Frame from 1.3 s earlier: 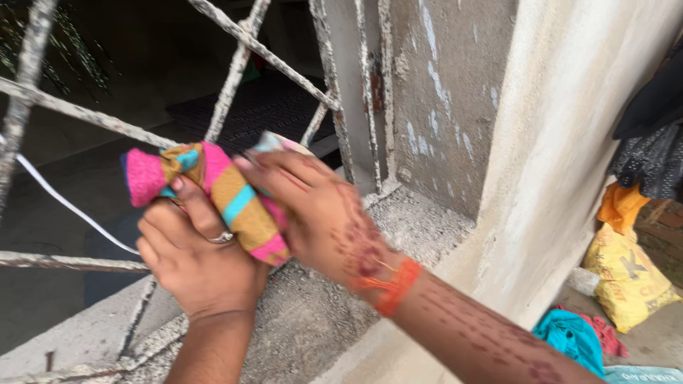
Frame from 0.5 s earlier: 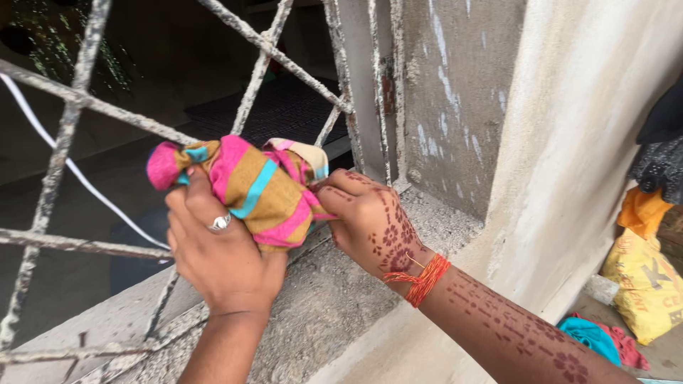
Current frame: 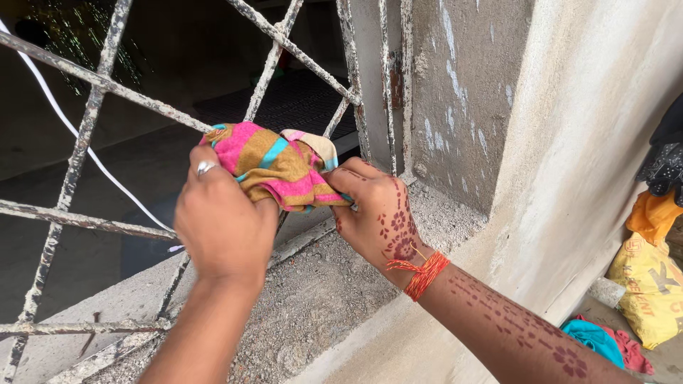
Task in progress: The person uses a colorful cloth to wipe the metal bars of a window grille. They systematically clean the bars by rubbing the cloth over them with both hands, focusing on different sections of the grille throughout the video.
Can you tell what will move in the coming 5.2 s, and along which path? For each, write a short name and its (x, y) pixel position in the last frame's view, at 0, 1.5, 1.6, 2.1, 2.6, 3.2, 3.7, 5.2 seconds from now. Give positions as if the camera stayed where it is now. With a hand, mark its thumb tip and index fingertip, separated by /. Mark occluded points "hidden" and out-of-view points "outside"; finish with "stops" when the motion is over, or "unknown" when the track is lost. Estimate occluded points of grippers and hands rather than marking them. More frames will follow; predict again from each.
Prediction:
colorful striped cloth: (273, 165) (263, 202) (265, 208) (116, 228) (117, 243) (134, 251) (130, 244) (73, 172)
left hand: (256, 184)/(222, 159) (238, 248)/(204, 206) (235, 256)/(212, 214) (132, 264)/(108, 225) (95, 317)/(73, 242) (183, 259)/(104, 261) (173, 249)/(89, 249) (131, 255)/(91, 259)
right hand: (333, 196)/(327, 182) (333, 207)/(327, 192) (333, 204)/(326, 189) (257, 224)/(234, 194) (156, 261)/(122, 203) (219, 264)/(194, 253) (197, 261)/(201, 221) (67, 257)/(47, 218)

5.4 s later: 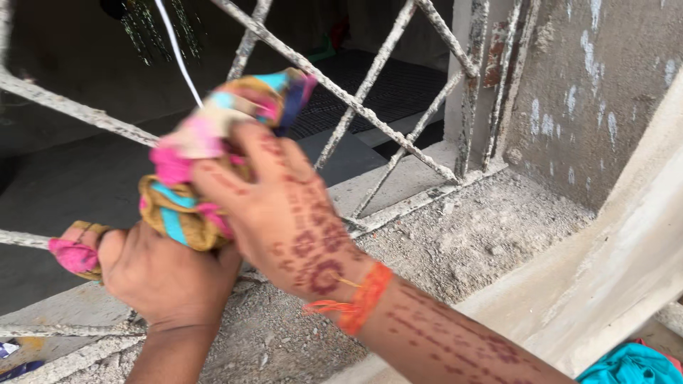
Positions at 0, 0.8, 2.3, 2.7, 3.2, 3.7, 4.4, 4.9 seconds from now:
colorful striped cloth: (197, 155) (211, 192) (168, 189) (201, 200) (210, 205) (225, 208) (255, 213) (268, 218)
left hand: (225, 220)/(182, 231) (223, 225)/(190, 226) (230, 214)/(184, 214) (253, 211)/(178, 208) (247, 217)/(169, 206) (244, 213)/(168, 203) (227, 220)/(168, 224) (238, 224)/(180, 227)
right hand: (226, 210)/(198, 167) (250, 225)/(245, 188) (215, 212)/(202, 175) (242, 231)/(240, 197) (270, 234)/(256, 209) (307, 249)/(290, 231) (319, 241)/(326, 207) (357, 251)/(357, 232)

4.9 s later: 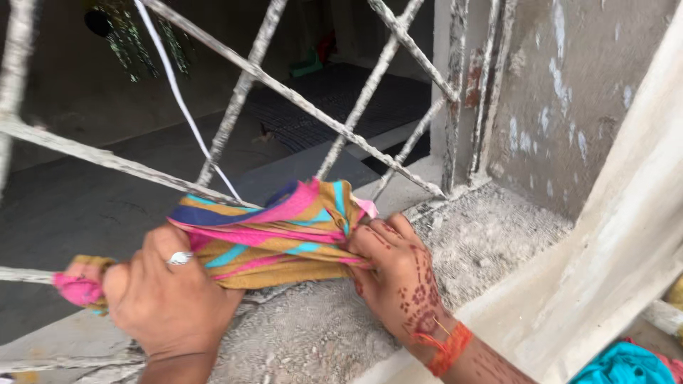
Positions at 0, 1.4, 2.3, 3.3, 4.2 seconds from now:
colorful striped cloth: (267, 237) (240, 223) (222, 146) (196, 164) (200, 174)
left hand: (237, 243)/(181, 248) (254, 244)/(200, 226) (248, 228)/(222, 234) (241, 198)/(215, 224) (240, 212)/(202, 212)
right hand: (353, 267)/(353, 249) (309, 260)/(280, 230) (270, 114)/(260, 84) (244, 177)/(246, 85) (260, 148)/(223, 94)

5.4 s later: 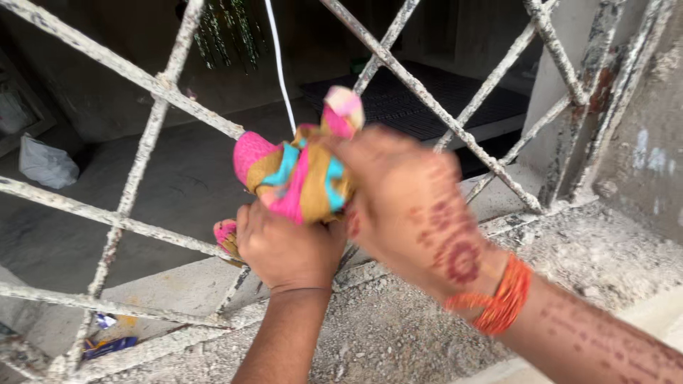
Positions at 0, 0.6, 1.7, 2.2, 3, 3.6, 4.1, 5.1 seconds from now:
colorful striped cloth: (299, 173) (293, 167) (292, 179) (304, 177) (307, 175) (297, 177) (297, 187) (306, 186)
left hand: (350, 195)/(290, 199) (332, 183)/(302, 183) (307, 201)/(280, 223) (330, 220)/(333, 220) (334, 207)/(325, 207) (304, 220)/(297, 201) (344, 238)/(332, 186) (324, 221)/(323, 197)
right hand: (362, 170)/(312, 124) (331, 184)/(299, 131) (359, 220)/(347, 168) (361, 218)/(354, 163) (367, 216)/(361, 159) (364, 215)/(358, 173) (351, 213)/(352, 165) (360, 219)/(354, 165)

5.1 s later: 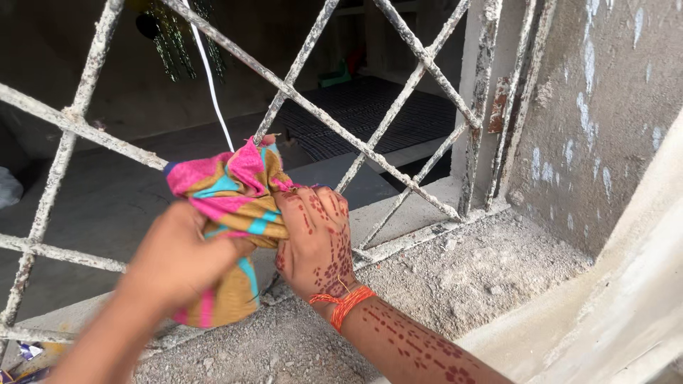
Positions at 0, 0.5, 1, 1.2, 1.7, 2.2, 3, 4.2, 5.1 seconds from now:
colorful striped cloth: (233, 208) (173, 220) (47, 188) (70, 170) (66, 163) (127, 203) (156, 179) (117, 156) (90, 209)
left hand: (252, 240)/(254, 217) (186, 278)/(178, 233) (116, 283)/(44, 219) (158, 242)/(53, 222) (165, 227)/(104, 265) (171, 222)/(134, 223) (171, 239)/(155, 233) (167, 218)/(146, 240) (44, 275)/(98, 209)
right hand: (286, 237)/(276, 188) (235, 250)/(230, 196) (139, 195)/(116, 121) (129, 180)/(147, 126) (106, 152)/(101, 142) (144, 214)/(156, 178) (169, 223)/(171, 187) (163, 159)/(189, 70) (118, 192)/(103, 117)

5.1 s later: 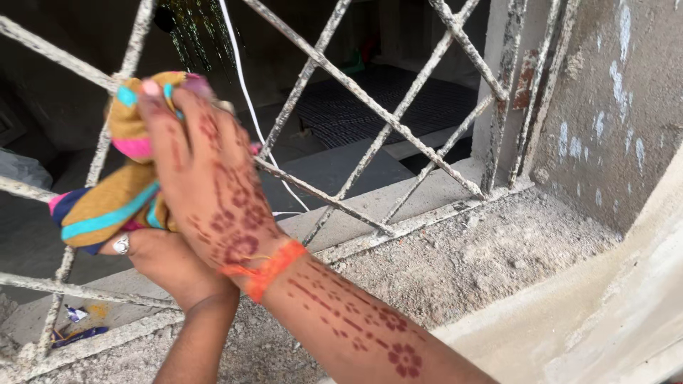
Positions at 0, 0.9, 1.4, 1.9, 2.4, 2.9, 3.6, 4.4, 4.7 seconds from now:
colorful striped cloth: (133, 176) (139, 169) (146, 177) (185, 171) (158, 169) (168, 176) (200, 179) (132, 180) (175, 184)
left hand: (93, 240)/(138, 182) (199, 202)/(134, 208) (198, 210)/(138, 210) (197, 205)/(135, 211) (201, 214)/(148, 212) (208, 208)/(147, 213) (201, 209)/(143, 210) (201, 210)/(145, 209) (208, 208)/(171, 199)
right hand: (160, 157)/(148, 79) (157, 122)/(172, 98) (169, 148)/(161, 100) (249, 188)/(202, 172) (200, 159)/(162, 139) (213, 178)/(181, 161) (266, 198)/(234, 190) (161, 152)/(100, 130) (235, 186)/(187, 159)

